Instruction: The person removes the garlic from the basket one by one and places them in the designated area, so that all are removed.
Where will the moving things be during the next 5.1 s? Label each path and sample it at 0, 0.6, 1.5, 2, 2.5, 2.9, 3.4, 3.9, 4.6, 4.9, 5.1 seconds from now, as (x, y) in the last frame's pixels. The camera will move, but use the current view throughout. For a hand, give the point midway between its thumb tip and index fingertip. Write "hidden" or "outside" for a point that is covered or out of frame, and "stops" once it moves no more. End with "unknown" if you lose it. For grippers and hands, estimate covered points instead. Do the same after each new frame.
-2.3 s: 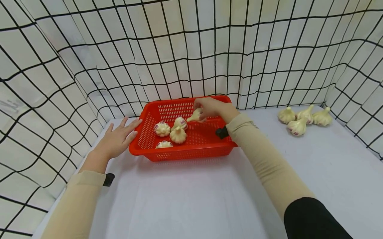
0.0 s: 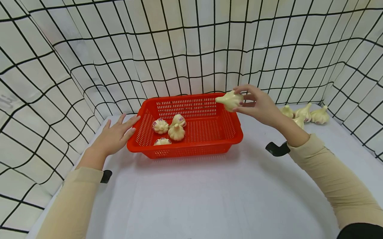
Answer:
garlic bulb: (231, 101) (251, 104) (282, 109) (300, 111) (317, 111) (325, 117) (324, 125) (318, 130) (313, 130) stops
right hand: (227, 102) (246, 106) (274, 108) (291, 109) (307, 109) (314, 114) (314, 123) (309, 127) (305, 127) stops

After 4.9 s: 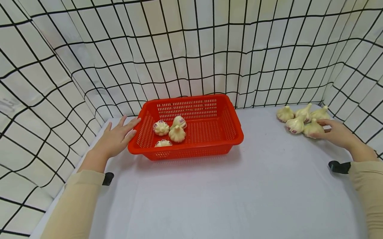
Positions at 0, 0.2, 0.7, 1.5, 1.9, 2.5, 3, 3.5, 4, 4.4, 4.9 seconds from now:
right hand: (305, 127) (305, 127) (305, 127) (311, 122) (306, 114) (279, 104) (251, 100) (226, 95) (202, 96) (186, 101) (177, 107)

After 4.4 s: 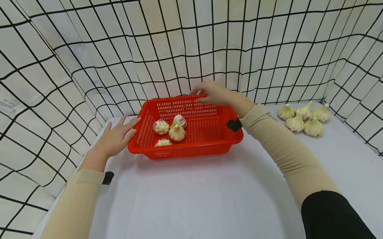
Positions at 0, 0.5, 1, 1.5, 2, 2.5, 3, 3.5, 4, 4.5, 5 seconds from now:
purple-streaked garlic bulb: (180, 121) (180, 121) (180, 121) (179, 121) (183, 122) (186, 122) (187, 120) (189, 113) (195, 109) (204, 109) (213, 109)
right hand: (186, 100) (176, 106) (173, 113) (171, 118) (176, 122) (179, 122) (180, 119) (184, 113) (191, 110) (201, 110) (211, 111)

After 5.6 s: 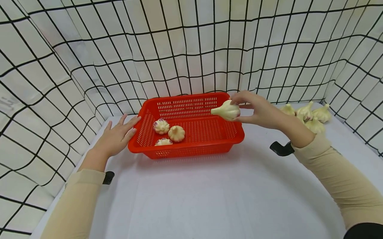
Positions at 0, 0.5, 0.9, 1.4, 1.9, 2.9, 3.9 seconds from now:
purple-streaked garlic bulb: (228, 111) (245, 111) (265, 110) (284, 107) (302, 103) (338, 107) (346, 125)
right hand: (226, 113) (243, 113) (262, 112) (280, 109) (296, 104) (329, 106) (342, 125)

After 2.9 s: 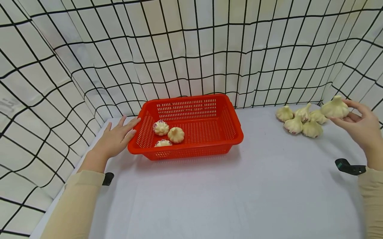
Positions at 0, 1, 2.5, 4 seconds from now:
purple-streaked garlic bulb: (335, 109) (343, 127) (334, 129) (333, 128)
right hand: (326, 108) (339, 127) (330, 129) (331, 123)

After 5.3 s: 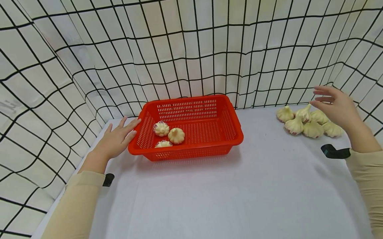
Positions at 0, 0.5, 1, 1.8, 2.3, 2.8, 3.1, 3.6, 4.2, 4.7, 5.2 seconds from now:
garlic bulb: (177, 136) (177, 136) (177, 136) (177, 136) (177, 136) (177, 136) (177, 136) (176, 136) (180, 135) (183, 132) (188, 127)
right hand: (302, 93) (275, 96) (245, 104) (205, 101) (187, 106) (172, 117) (170, 125) (166, 135) (169, 137) (173, 135) (177, 129)

